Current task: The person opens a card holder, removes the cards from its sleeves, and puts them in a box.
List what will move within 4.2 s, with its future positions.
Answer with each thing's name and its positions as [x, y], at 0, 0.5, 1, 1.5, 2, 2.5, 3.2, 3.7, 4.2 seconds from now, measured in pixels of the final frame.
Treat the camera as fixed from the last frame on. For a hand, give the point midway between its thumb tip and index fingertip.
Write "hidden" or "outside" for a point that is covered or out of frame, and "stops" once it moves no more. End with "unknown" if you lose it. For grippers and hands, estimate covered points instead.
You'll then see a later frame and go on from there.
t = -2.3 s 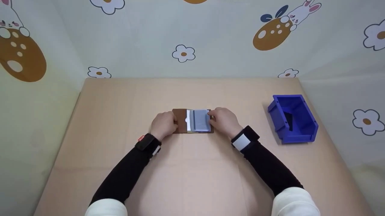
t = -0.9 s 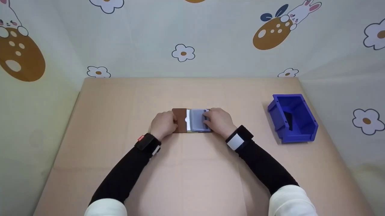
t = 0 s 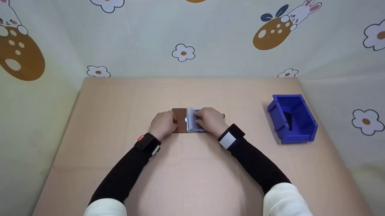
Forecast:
left hand: [173, 125] [178, 123] [189, 127] [188, 126] [184, 125] [173, 127] stops

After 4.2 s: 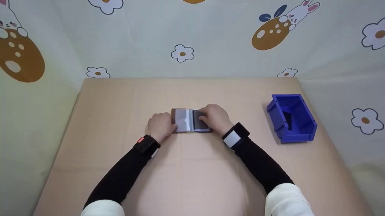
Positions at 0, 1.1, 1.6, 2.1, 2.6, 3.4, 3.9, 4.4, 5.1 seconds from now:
left hand: [170, 127] [170, 127] [170, 127] [172, 121] [185, 122] stops
right hand: [197, 117] [205, 120] stops

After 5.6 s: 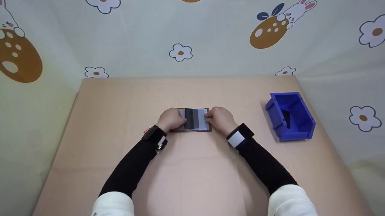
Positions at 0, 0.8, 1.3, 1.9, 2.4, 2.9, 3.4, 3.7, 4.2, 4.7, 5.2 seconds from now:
black card: [191, 119] [184, 112] [187, 105] [188, 105] [193, 106] [196, 107] [197, 108] [202, 106] [210, 106] [237, 101] [284, 99]
left hand: [178, 122] [171, 118] [173, 112] [174, 111] [179, 113] [182, 115] [185, 115] [180, 115] [167, 122] stops
right hand: [203, 120] [203, 120] [203, 120] [207, 111] [200, 108] [201, 110] [202, 109] [207, 108] [215, 108] [242, 104] [289, 103]

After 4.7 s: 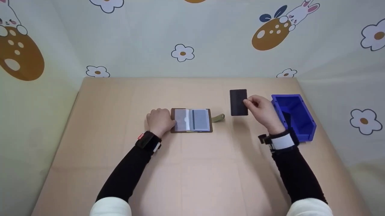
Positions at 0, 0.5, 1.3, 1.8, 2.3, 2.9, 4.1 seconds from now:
black card: [239, 103] [285, 101] [290, 126] stops
right hand: [244, 105] [291, 105] [302, 114] [290, 108] [259, 108] [227, 115] [204, 122]

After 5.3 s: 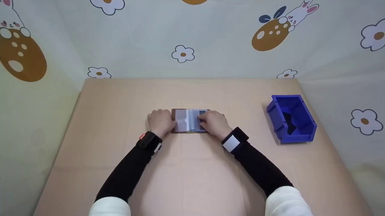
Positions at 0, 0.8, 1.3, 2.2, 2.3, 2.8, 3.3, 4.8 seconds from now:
left hand: [170, 124] [171, 121] [187, 126] [185, 125] [184, 126] [175, 126] [170, 128] [170, 128]

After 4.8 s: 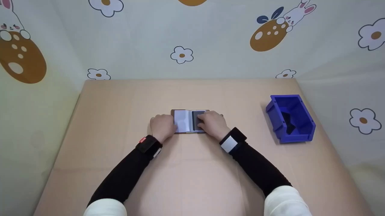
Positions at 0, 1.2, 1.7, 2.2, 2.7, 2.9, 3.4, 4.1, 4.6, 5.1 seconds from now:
left hand: [170, 128] [169, 128] [169, 128] [171, 126] [181, 125] [183, 125] [185, 127] stops
right hand: [198, 125] [204, 122] stops

